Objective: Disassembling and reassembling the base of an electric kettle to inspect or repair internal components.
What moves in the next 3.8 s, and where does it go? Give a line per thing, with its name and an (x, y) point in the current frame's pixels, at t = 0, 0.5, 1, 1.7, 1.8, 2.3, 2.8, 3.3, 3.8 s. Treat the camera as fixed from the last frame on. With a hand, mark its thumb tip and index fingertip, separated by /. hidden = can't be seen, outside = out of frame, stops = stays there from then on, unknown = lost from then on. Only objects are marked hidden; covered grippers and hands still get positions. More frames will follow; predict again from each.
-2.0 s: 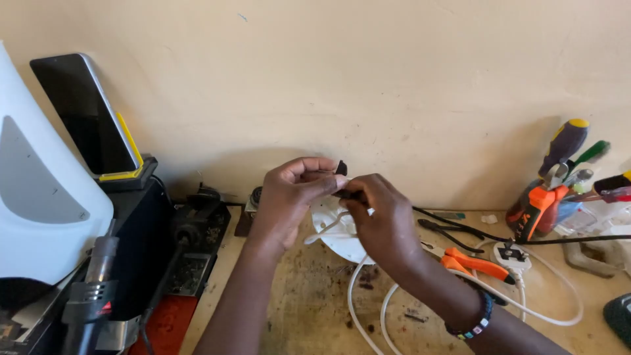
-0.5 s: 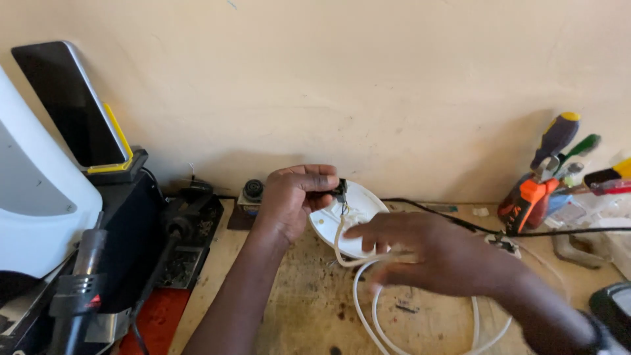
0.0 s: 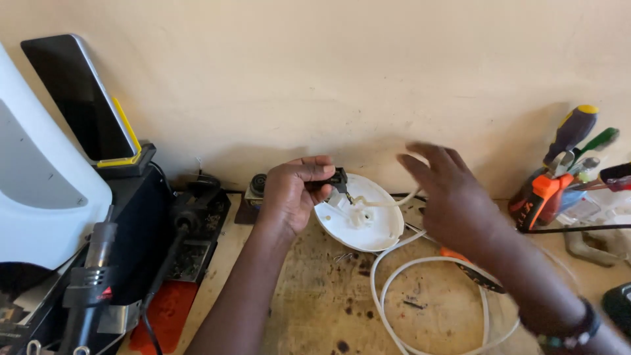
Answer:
white round kettle base: (360, 213) (360, 213) (360, 213) (360, 213) (360, 213) (364, 214) (364, 212) (374, 202) (368, 215)
black kettle connector: (333, 180) (340, 181) (351, 187) (359, 179) (364, 177) (380, 167) (351, 194) (346, 191) (357, 211)
white power cord: (386, 252) (436, 237) (382, 260) (388, 252) (389, 252) (391, 254) (384, 259) (433, 223) (426, 275)
left hand: (329, 169)/(329, 162) (338, 171)/(336, 163) (344, 176)/(342, 166) (339, 153)/(333, 150) (340, 164)/(326, 157) (331, 232)/(332, 179) (342, 212)/(345, 171) (349, 207)/(351, 166) (332, 203)/(345, 163)
right hand: (441, 205)/(401, 157) (351, 206)/(365, 200) (353, 196)/(357, 175) (371, 189)/(374, 171) (376, 186)/(378, 168) (396, 174)/(400, 156) (357, 201)/(360, 182) (352, 200)/(342, 191) (387, 183)/(377, 171)

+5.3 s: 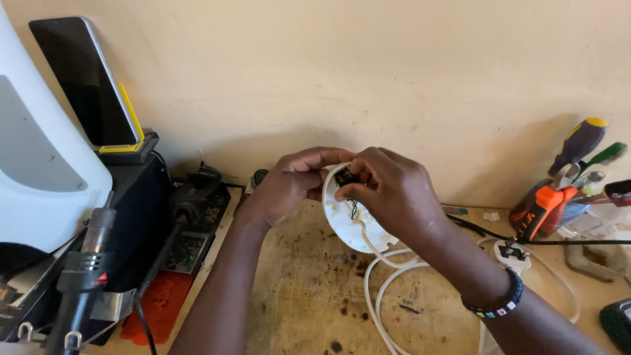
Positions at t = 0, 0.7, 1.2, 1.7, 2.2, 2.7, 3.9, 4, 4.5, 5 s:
black kettle connector: (346, 177) (350, 177) (351, 179) (349, 182) (348, 175) (351, 165) (354, 170) stops
white power cord: (395, 264) (392, 252) (389, 244) (387, 247) (386, 238) (390, 225) (389, 229) (390, 229) (390, 236) (388, 248)
left hand: (323, 176)/(351, 154) (344, 167)/(359, 143) (350, 168)/(363, 149) (346, 167)/(360, 150) (346, 164)/(354, 142) (346, 174)/(350, 137) (349, 178)/(358, 146) (346, 176)/(357, 144) (347, 179)/(364, 144) (347, 190)/(363, 142)
right hand: (344, 185)/(351, 165) (356, 177)/(369, 149) (356, 174)/(360, 157) (350, 174)/(355, 161) (344, 179)/(343, 160) (350, 182)/(344, 157) (357, 186)/(349, 158) (359, 188)/(351, 158) (346, 184)/(348, 156) (349, 181)/(356, 155)

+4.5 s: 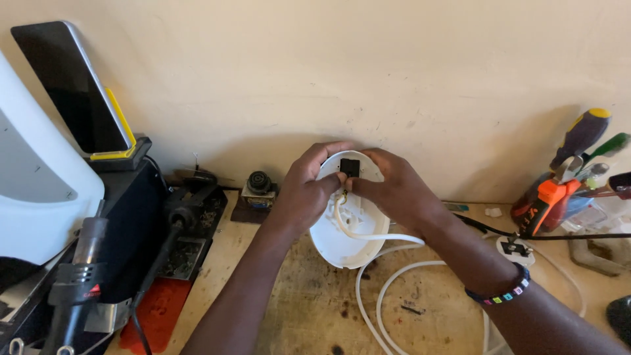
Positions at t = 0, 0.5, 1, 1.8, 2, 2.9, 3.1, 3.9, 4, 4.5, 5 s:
white round kettle base: (349, 210) (350, 211) (348, 208) (349, 205) (348, 206) (340, 196) (338, 194) (330, 174) (330, 172) (335, 167) (322, 159)
black kettle connector: (349, 168) (350, 170) (347, 169) (344, 164) (345, 165) (338, 157) (336, 155) (315, 134) (314, 132) (313, 129) (296, 128)
white power cord: (386, 237) (385, 249) (384, 242) (382, 242) (381, 247) (376, 245) (375, 243) (342, 248) (349, 243) (339, 242) (358, 213)
left hand: (341, 180)/(357, 143) (341, 191)/(356, 142) (342, 191)/(352, 139) (338, 181)/(340, 135) (340, 184)/(345, 136) (337, 184)/(335, 126) (337, 182)/(333, 129) (314, 165)/(307, 117) (315, 166)/(307, 115) (326, 166)/(300, 112) (318, 161)/(284, 110)
right hand: (340, 185)/(342, 156) (344, 181)/(350, 155) (351, 180)/(336, 152) (347, 176)/(339, 141) (346, 177)/(345, 142) (342, 168)/(338, 129) (341, 194)/(369, 147) (352, 257)/(360, 253) (360, 251)/(373, 250) (342, 242)/(343, 240) (367, 215)/(370, 212)

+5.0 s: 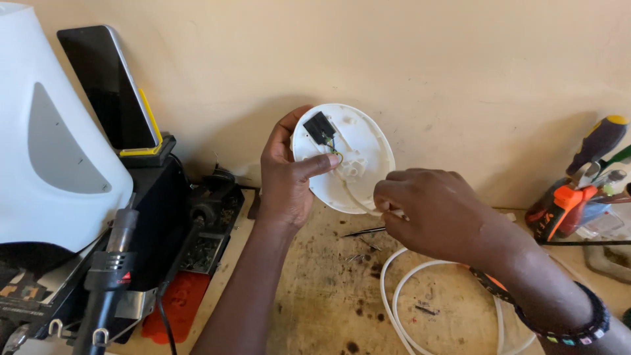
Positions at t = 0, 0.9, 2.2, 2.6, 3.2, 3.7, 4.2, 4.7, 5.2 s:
black kettle connector: (319, 128) (303, 139) (317, 152) (316, 150) (326, 157) (303, 147) (303, 145) (302, 147) (312, 148)
white power cord: (377, 212) (372, 183) (374, 157) (372, 157) (373, 157) (377, 152) (372, 161) (370, 171) (365, 175)
left hand: (340, 161)/(307, 111) (329, 160)/(285, 120) (329, 173)/(301, 130) (328, 171)/(300, 129) (335, 173)/(313, 130) (321, 169)/(291, 127) (327, 157)/(291, 128) (327, 158)/(291, 129) (336, 161)/(301, 130)
right hand: (386, 214)/(388, 211) (385, 189)/(362, 178) (392, 154)/(377, 153) (391, 155)/(376, 152) (392, 156)/(378, 150) (393, 150)/(381, 144) (380, 161)/(369, 158) (378, 168)/(368, 164) (372, 178)/(365, 190)

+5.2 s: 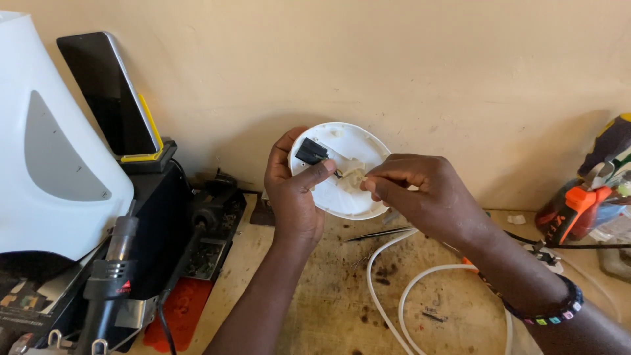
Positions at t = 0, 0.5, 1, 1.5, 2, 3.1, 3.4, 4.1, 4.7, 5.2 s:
white round kettle base: (342, 171) (350, 170) (349, 162) (349, 164) (352, 168) (348, 169) (354, 171) (371, 173) (366, 175) (363, 181)
black kettle connector: (312, 152) (318, 151) (316, 151) (312, 157) (318, 160) (317, 160) (323, 160) (342, 148) (341, 146) (337, 152)
white power cord: (365, 178) (373, 172) (377, 171) (377, 171) (381, 174) (374, 169) (383, 173) (402, 195) (400, 204) (394, 212)
left hand: (336, 164)/(300, 133) (343, 167)/(309, 132) (354, 168)/(309, 129) (349, 170)/(305, 136) (355, 172)/(316, 139) (349, 160)/(309, 138) (356, 163)/(316, 137) (383, 182)/(323, 133) (372, 180)/(319, 127) (368, 192)/(323, 134)
right hand: (372, 182)/(366, 194) (381, 174)/(369, 169) (387, 165)/(377, 169) (382, 165)/(378, 174) (383, 162)/(389, 181) (385, 164)/(379, 171) (383, 174)/(390, 165) (384, 183)/(379, 152) (377, 188)/(373, 156) (372, 194)/(367, 161)

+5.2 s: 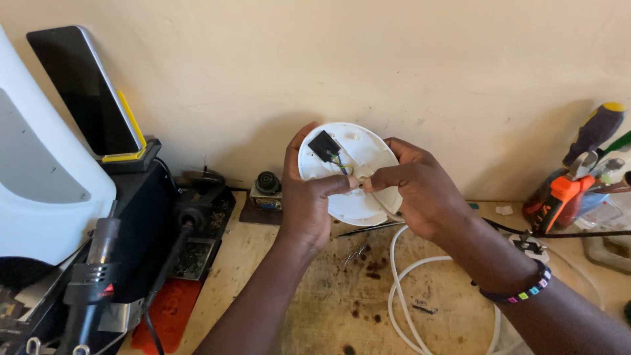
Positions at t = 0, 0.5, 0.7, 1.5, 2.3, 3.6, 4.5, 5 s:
white power cord: (383, 205) (381, 208) (381, 206) (371, 211) (374, 202) (374, 215) (375, 216) (377, 220)
left hand: (356, 185)/(311, 127) (357, 189)/(312, 129) (358, 188)/(312, 129) (350, 194)/(309, 134) (347, 177)/(302, 123) stops
right hand: (361, 187)/(355, 154) (364, 189)/(355, 158) (365, 188)/(353, 156) (350, 185)/(352, 157) (349, 171)/(354, 129) (354, 177)/(369, 126) (361, 179)/(374, 132) (360, 179)/(374, 134)

